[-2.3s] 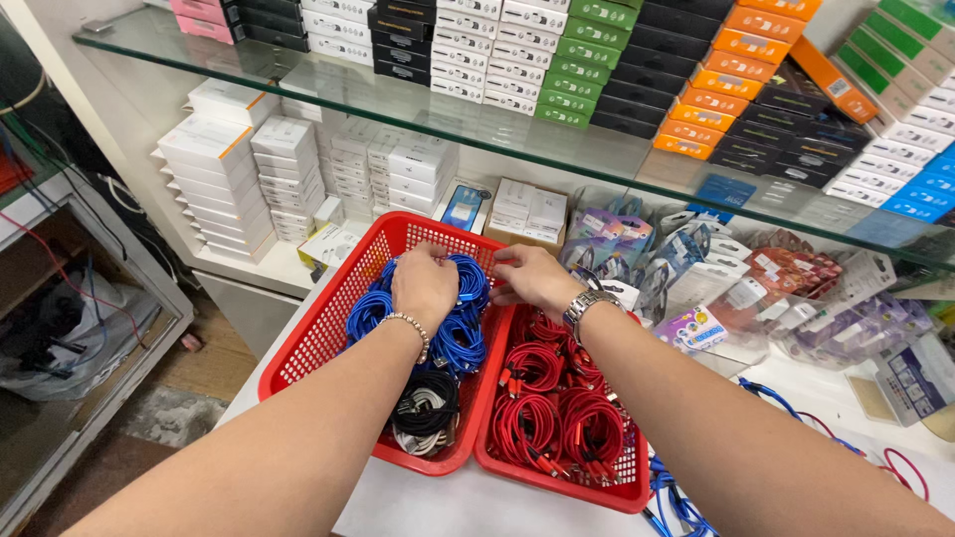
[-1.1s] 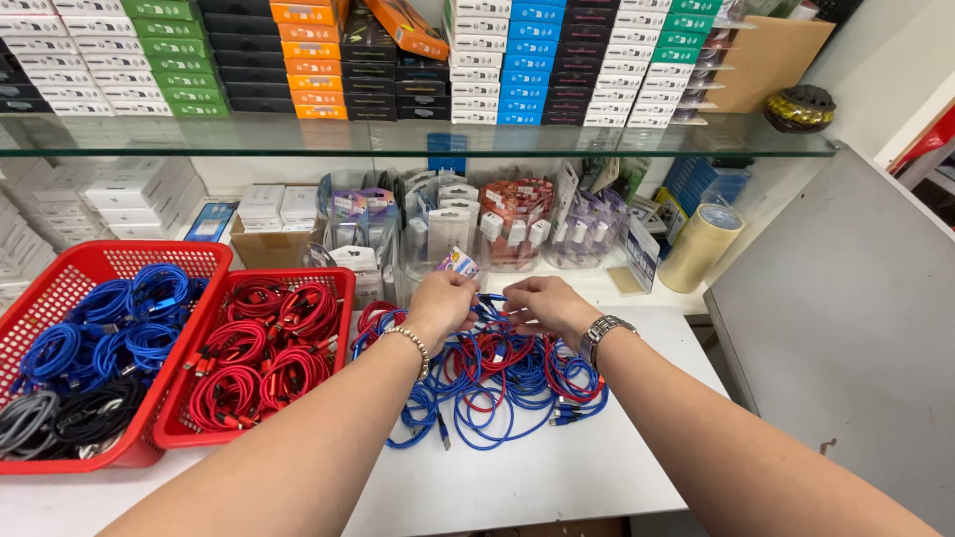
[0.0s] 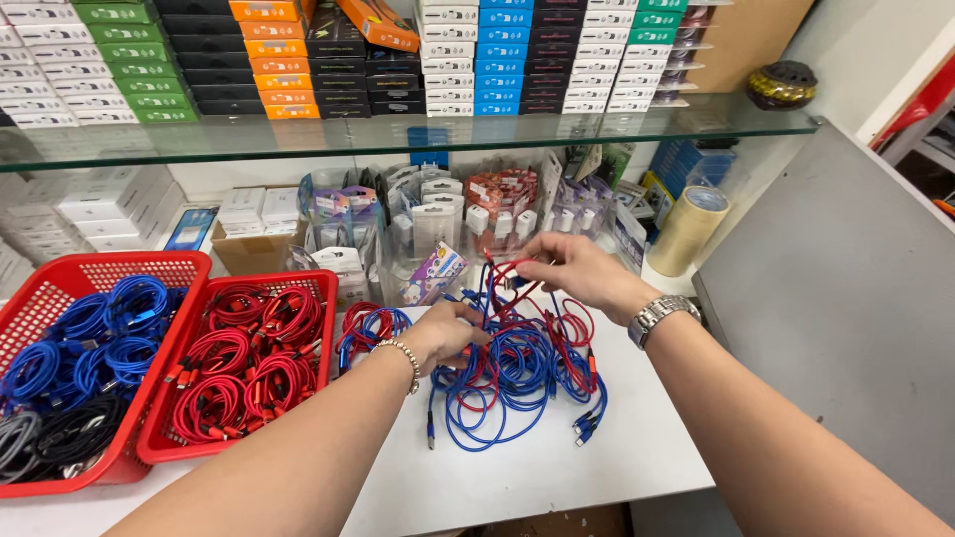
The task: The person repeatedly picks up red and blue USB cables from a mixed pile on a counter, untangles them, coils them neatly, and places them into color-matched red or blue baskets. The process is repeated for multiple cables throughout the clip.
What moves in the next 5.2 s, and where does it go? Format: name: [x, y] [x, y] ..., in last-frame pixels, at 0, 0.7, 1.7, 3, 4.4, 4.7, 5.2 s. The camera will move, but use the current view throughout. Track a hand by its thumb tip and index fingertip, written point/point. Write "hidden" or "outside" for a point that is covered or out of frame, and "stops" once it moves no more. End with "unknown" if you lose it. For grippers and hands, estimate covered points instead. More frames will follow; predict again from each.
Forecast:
blue braided USB cable: [492, 340] [451, 340] [462, 319] [440, 322] [421, 297] [421, 288] [442, 276]
red braided USB cable: [515, 298] [433, 389] stops
left hand: [490, 340]/[484, 321] [449, 304]/[447, 311] [450, 288]/[457, 294] [427, 301]/[428, 329] [426, 311]/[424, 296] [420, 295]/[420, 297] [437, 275]/[432, 266]
right hand: [521, 272]/[521, 273] [489, 333]/[522, 341] [471, 294]/[470, 307] [475, 293]/[479, 302] [444, 266]/[446, 273] [464, 256]/[469, 264] [480, 241]/[474, 238]

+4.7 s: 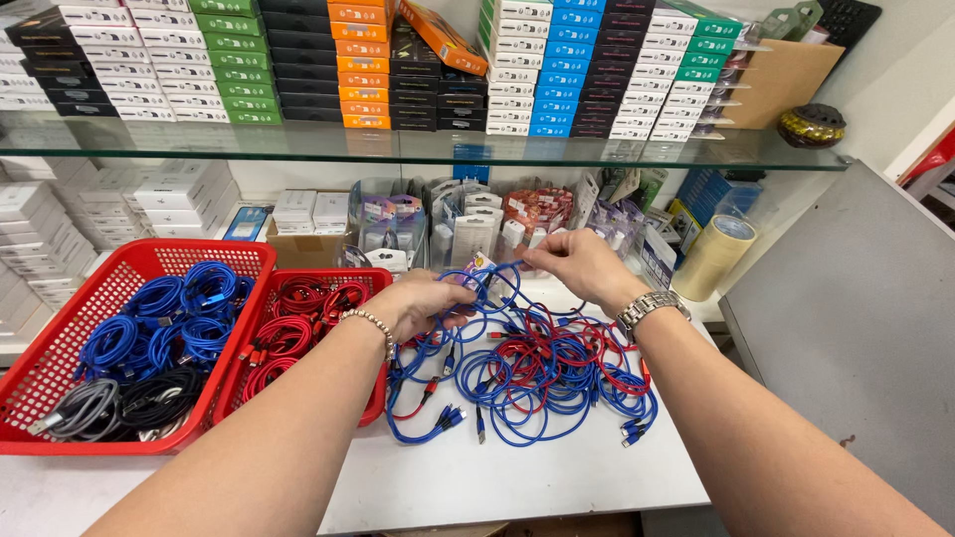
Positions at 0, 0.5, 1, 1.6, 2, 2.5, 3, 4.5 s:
blue braided USB cable: [477, 291] [500, 281] [502, 280] [492, 297] [472, 290] [464, 296] [476, 297] [490, 292]
left hand: [476, 297]/[474, 300] [496, 280]/[489, 272] [479, 264]/[487, 274] [482, 256]/[495, 266] [462, 242]/[478, 256] [474, 252]/[493, 272] [465, 237]/[504, 284] [492, 294]/[495, 288]
right hand: [522, 264]/[523, 272] [541, 251]/[533, 248] [558, 240]/[551, 239] [533, 280]/[519, 312] [533, 327]/[525, 320] [519, 273]/[501, 279] [532, 277]/[521, 290] [558, 253]/[560, 256]

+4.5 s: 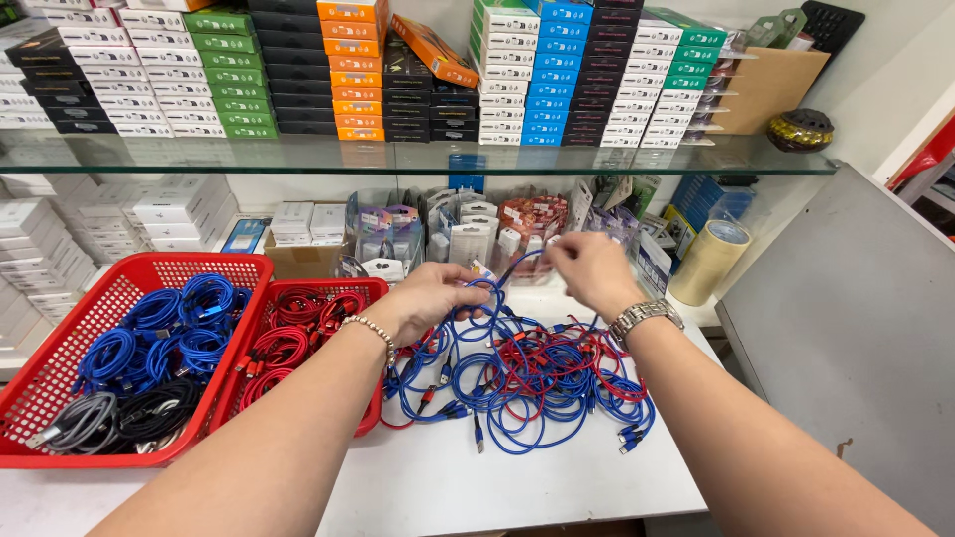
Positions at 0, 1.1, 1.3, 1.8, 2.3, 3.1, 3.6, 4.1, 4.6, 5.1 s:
blue braided USB cable: [485, 295] [493, 287] [475, 270] [501, 284] [507, 259] [494, 266] [477, 253] [496, 233] [476, 279] [497, 277]
left hand: [486, 297]/[489, 291] [479, 261]/[492, 272] [415, 240]/[431, 244] [485, 256]/[497, 266] [501, 287]/[513, 303] [471, 238]/[469, 243] [419, 216]/[414, 222] [485, 244]/[484, 277] [446, 233]/[463, 243] [489, 248]/[499, 255]
right hand: [552, 255]/[554, 258] [529, 299]/[525, 299] [553, 289]/[549, 311] [547, 271]/[529, 280] [557, 218]/[524, 236] [603, 311]/[609, 291] [554, 290]/[538, 308] [534, 293]/[537, 313] [538, 307]/[531, 347] [558, 283]/[560, 241]

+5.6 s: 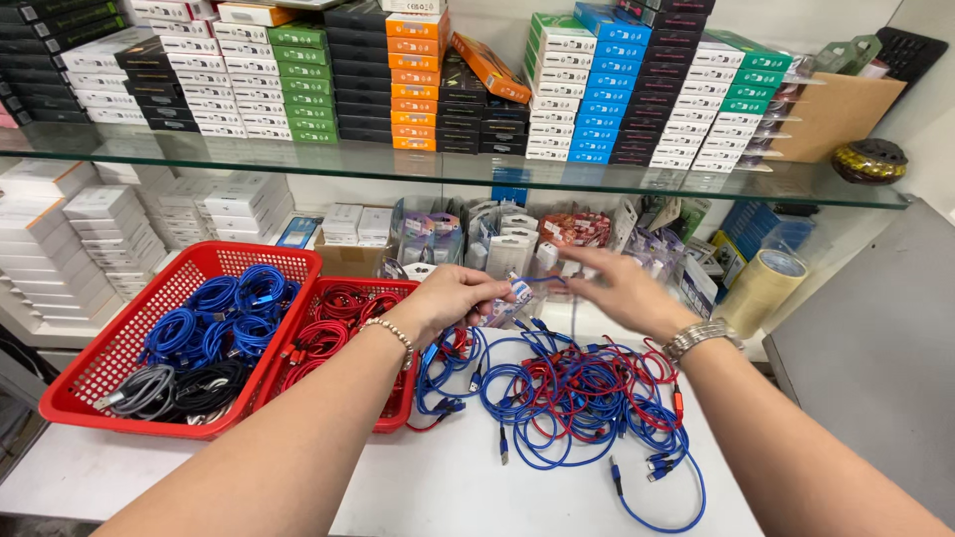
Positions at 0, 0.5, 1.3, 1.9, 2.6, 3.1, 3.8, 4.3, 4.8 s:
blue braided USB cable: [522, 283] [548, 237] [479, 303] [533, 262] [522, 308] [480, 275] [543, 259] [479, 277] [499, 302]
left hand: [506, 287]/[511, 300] [500, 243]/[504, 273] [458, 293]/[463, 305] [524, 208]/[537, 221] [525, 293]/[523, 321] [478, 217]/[495, 227] [525, 204]/[531, 218] [491, 274]/[483, 289] [492, 312]/[471, 331]
right hand: [572, 284]/[563, 258] [623, 233]/[613, 241] [495, 316]/[492, 325] [538, 287]/[532, 308] [561, 295]/[558, 309] [494, 340]/[478, 359] [563, 280]/[553, 301] [499, 349]/[489, 373] [569, 307]/[566, 319]

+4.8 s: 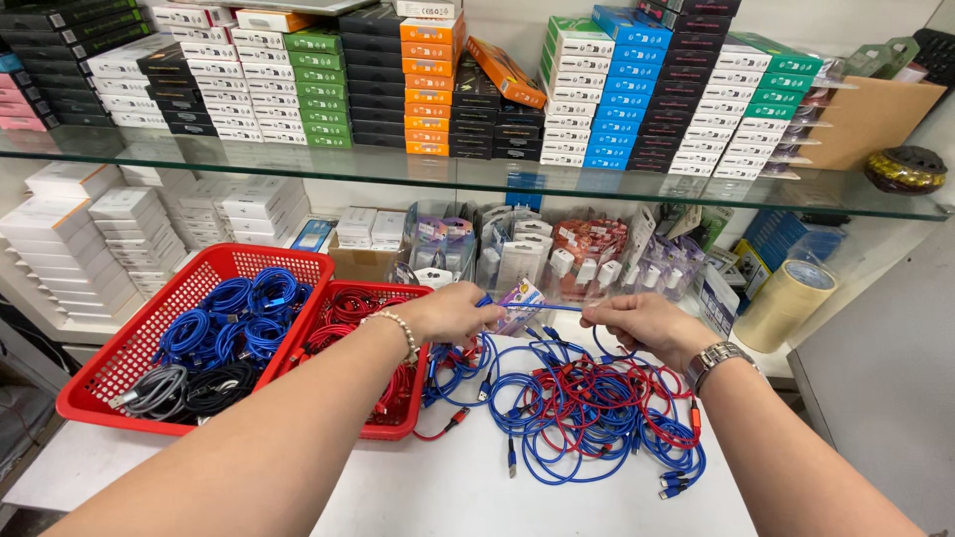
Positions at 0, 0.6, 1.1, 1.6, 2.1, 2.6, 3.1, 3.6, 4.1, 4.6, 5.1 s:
blue braided USB cable: [515, 306] [496, 261] [515, 323] [569, 276] [485, 281] [498, 274] [527, 306] [549, 306] [542, 313] [478, 304] [337, 266]
left hand: [508, 315]/[486, 334] [472, 211]/[485, 212] [526, 305]/[510, 350] [546, 218]/[551, 238] [487, 234]/[492, 241] [507, 262]/[498, 279] [538, 267]/[542, 302] [546, 306]/[543, 307] [525, 299]/[526, 305] [454, 302]/[450, 297] [309, 268]/[306, 264]
right hand: [586, 313]/[583, 326] [523, 342]/[520, 364] [566, 314]/[534, 292] [630, 279]/[618, 275] [496, 315]/[487, 321] [520, 289]/[513, 286] [541, 286]/[534, 296] [549, 287]/[560, 293] [562, 312]/[552, 312] [505, 308]/[494, 310] [354, 268]/[348, 266]

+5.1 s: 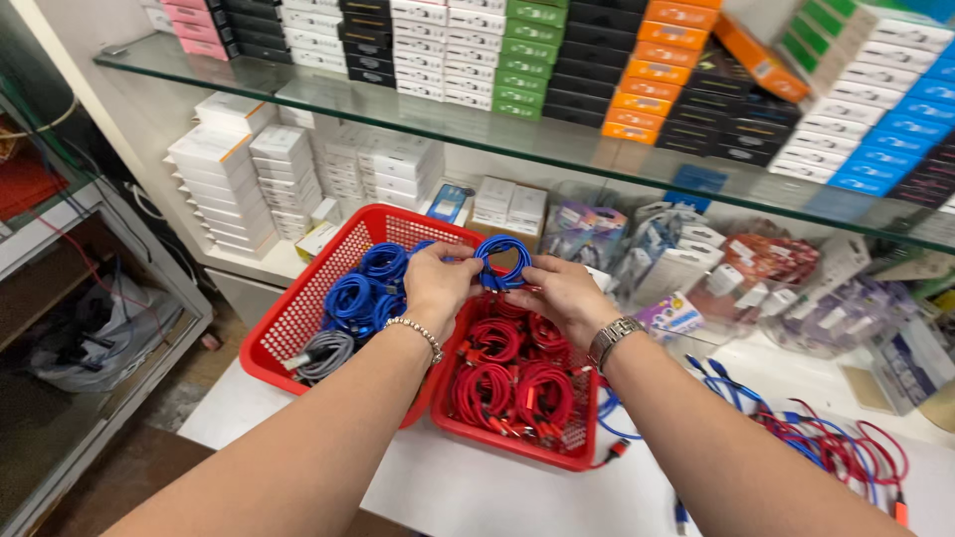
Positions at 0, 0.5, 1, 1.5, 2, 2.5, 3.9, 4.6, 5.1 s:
blue braided USB cable: [501, 263] [376, 237] [382, 254] [379, 263] stops
red braided USB cable: [798, 440] [798, 440] [798, 440] [798, 440] [798, 440] [798, 440] [792, 444] [895, 417] [869, 369]
left hand: [479, 263]/[473, 256] [346, 237]/[347, 237] [350, 240]/[347, 237] [480, 237]/[485, 239] [671, 308]/[670, 310] [761, 359]/[756, 363] [796, 367]/[782, 380] [873, 344]/[835, 368] [724, 285]/[713, 300]
right hand: [524, 270]/[513, 264] [395, 234]/[400, 224] [398, 240]/[406, 235] [490, 246]/[494, 242] [670, 321]/[664, 318] [795, 384]/[784, 382] [841, 434]/[807, 415] [922, 385]/[884, 385] outside

